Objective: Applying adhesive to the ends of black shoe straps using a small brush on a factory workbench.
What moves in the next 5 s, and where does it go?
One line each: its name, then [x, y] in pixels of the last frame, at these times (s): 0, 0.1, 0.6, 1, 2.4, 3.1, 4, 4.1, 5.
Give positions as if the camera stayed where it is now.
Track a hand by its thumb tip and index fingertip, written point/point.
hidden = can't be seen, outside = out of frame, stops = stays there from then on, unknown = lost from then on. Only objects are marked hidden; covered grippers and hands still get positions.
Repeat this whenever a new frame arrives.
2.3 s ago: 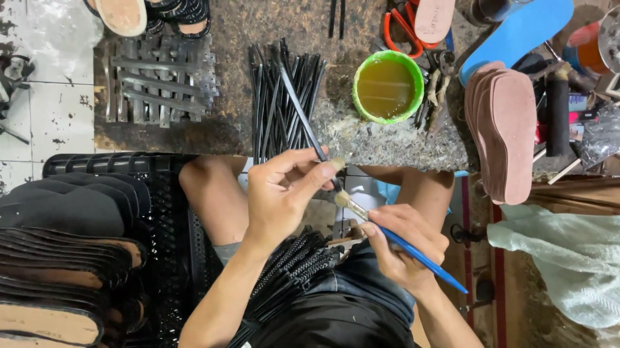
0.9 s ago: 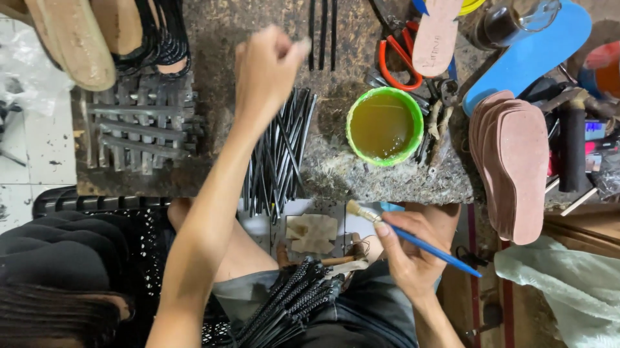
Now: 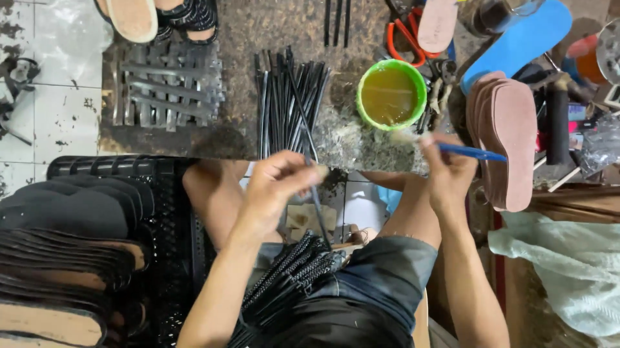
blue-handled glue brush: [450, 148] [443, 163] [462, 227] [457, 245] [429, 265] [416, 219] [407, 188] [407, 189] [402, 210]
thin black shoe strap: [317, 203] [326, 215] [342, 245] [337, 260] [312, 147] [314, 67] [319, 12] [320, 14] [320, 22]
left hand: [323, 175]/[318, 168] [335, 195]/[330, 190] [362, 243]/[353, 219] [360, 244]/[356, 217] [339, 182]/[332, 169] [327, 93]/[330, 92] [325, 1]/[316, 10] [325, 2]/[319, 11] [326, 124]/[316, 134]
right hand: [422, 137]/[425, 138] [412, 156]/[416, 161] [429, 216]/[429, 208] [409, 232]/[417, 220] [390, 243]/[396, 235] [378, 206]/[383, 200] [374, 183]/[380, 173] [375, 183]/[381, 174] [383, 206]/[389, 184]

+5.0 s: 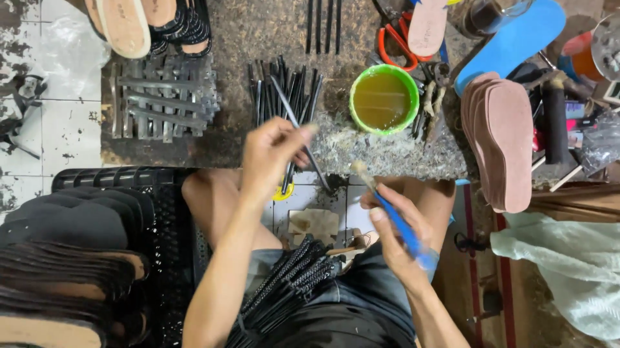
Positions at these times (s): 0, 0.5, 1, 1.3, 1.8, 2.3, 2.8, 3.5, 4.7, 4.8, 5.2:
blue-handled glue brush: [392, 214] [385, 239] [443, 245] [438, 244] [410, 235] [418, 256] [399, 253] [393, 193] [401, 189] [410, 186] [412, 205]
thin black shoe strap: [299, 133] [329, 197] [334, 272] [325, 278] [326, 216] [297, 150] [299, 142] [298, 38] [298, 28] stops
left hand: [313, 131]/[305, 140] [340, 211]/[344, 196] [346, 257]/[353, 225] [338, 265]/[346, 226] [333, 211]/[334, 184] [326, 183]/[324, 175] [322, 170]/[321, 165] [300, 34]/[300, 39] [277, 18]/[280, 38] [270, 47]/[273, 65] [285, 125]/[275, 126]
right hand: [373, 210]/[378, 188] [352, 257]/[381, 210] [399, 235]/[408, 221] [390, 233]/[399, 221] [388, 235]/[399, 208] [382, 246]/[391, 233] [363, 231]/[366, 226] [359, 181]/[365, 174] [369, 182]/[376, 171] [377, 178]/[385, 167] [376, 188]/[382, 183]

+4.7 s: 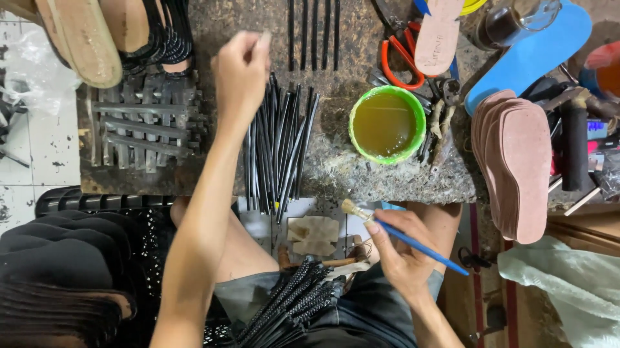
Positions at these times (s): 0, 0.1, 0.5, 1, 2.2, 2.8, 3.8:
blue-handled glue brush: [405, 238] [415, 235] [418, 261] [381, 272] [428, 169] [460, 194] [431, 277]
thin black shoe strap: hidden hidden [274, 145] [278, 177] [321, 275] [319, 274] [319, 320]
left hand: [266, 38]/[270, 59] [258, 72]/[262, 91] [277, 154]/[267, 153] [293, 197]/[289, 173] [331, 267]/[329, 247] [326, 268]/[327, 247] [331, 292]/[340, 256]
right hand: [370, 227]/[377, 215] [379, 224]/[387, 212] [378, 238]/[384, 234] [354, 270]/[370, 237] [396, 156]/[401, 152] [432, 176]/[435, 174] [387, 258]/[391, 249]

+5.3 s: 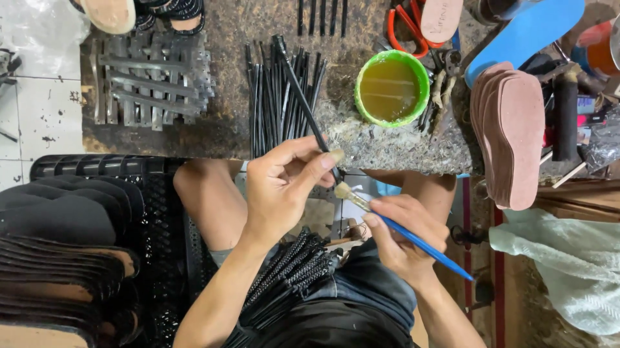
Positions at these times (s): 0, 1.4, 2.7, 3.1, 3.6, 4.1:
blue-handled glue brush: [404, 233] [407, 169] [388, 203] [372, 223] [439, 255] [454, 254]
thin black shoe strap: [307, 111] [288, 6] stops
thin black shoe strap: hidden hidden [281, 115] [322, 187] [333, 241] [326, 275]
left hand: [334, 160]/[332, 147] [300, 11]/[290, 31] [283, 122]/[275, 121] [331, 196]/[328, 186] [341, 236]/[344, 216] [342, 264]/[346, 222]
right hand: [367, 213]/[373, 205] [382, 158]/[385, 147] [371, 187]/[380, 168] [339, 233]/[368, 193] [407, 244]/[413, 230] [402, 239]/[412, 227]

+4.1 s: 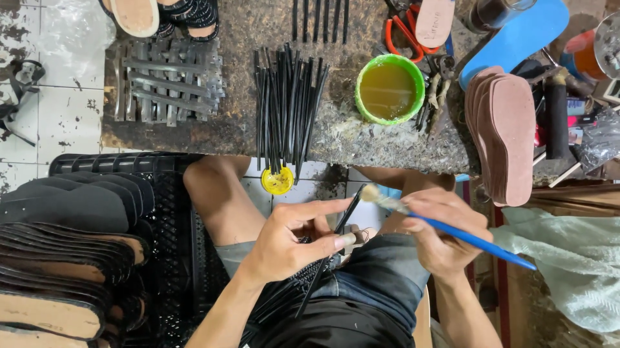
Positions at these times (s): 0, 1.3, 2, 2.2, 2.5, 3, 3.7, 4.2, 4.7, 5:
blue-handled glue brush: [448, 229] [419, 244] [398, 233] [408, 208] [401, 185] [395, 172] [402, 185] [394, 201] [381, 236] [419, 245]
thin black shoe strap: [328, 251] [297, 138] [295, 118] [291, 90] [283, 18] [285, 11] [284, 18] stops
thin black shoe strap: hidden hidden hidden hidden hidden hidden hidden [284, 107] [323, 179] [334, 209]
left hand: [343, 243]/[347, 204] [324, 168]/[320, 161] [322, 150]/[319, 143] [308, 115]/[313, 108] [286, 25]/[283, 30] outside/[284, 3] [308, 117]/[278, 115] [305, 139]/[302, 140] [335, 185]/[330, 175] [344, 212]/[346, 193]
right hand: [399, 217]/[408, 207] [381, 235]/[392, 222] [361, 213]/[365, 208] [373, 191]/[377, 188] [367, 175]/[372, 169] [364, 165]/[368, 160] [370, 175]/[374, 169] [373, 200]/[383, 174] [347, 246]/[380, 209] [393, 232]/[405, 216]

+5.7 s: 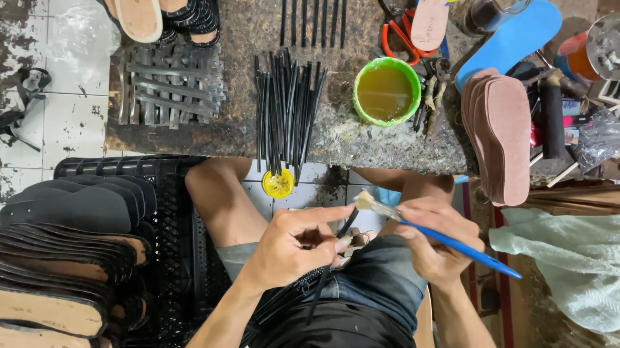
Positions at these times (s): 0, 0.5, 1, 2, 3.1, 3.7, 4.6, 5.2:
blue-handled glue brush: [438, 237] [442, 226] [426, 243] [409, 242] [387, 178] [403, 188] [436, 133] [390, 220]
thin black shoe strap: [330, 261] [325, 222] [296, 151] [295, 130] [272, 15] [270, 21] stops
thin black shoe strap: hidden hidden hidden hidden hidden hidden [285, 135] [332, 182]
left hand: [337, 242]/[353, 211] [330, 213]/[333, 184] [323, 183]/[321, 169] [322, 165]/[319, 154] [280, 2]/[273, 6] [293, 98]/[265, 96] [297, 153]/[288, 141] [346, 209]/[344, 192]
right hand: [398, 227]/[404, 212] [424, 216]/[430, 199] [388, 227]/[399, 214] [374, 226]/[382, 218] [356, 170]/[360, 166] [370, 178]/[374, 172] [404, 122]/[410, 119] [351, 244]/[387, 190]

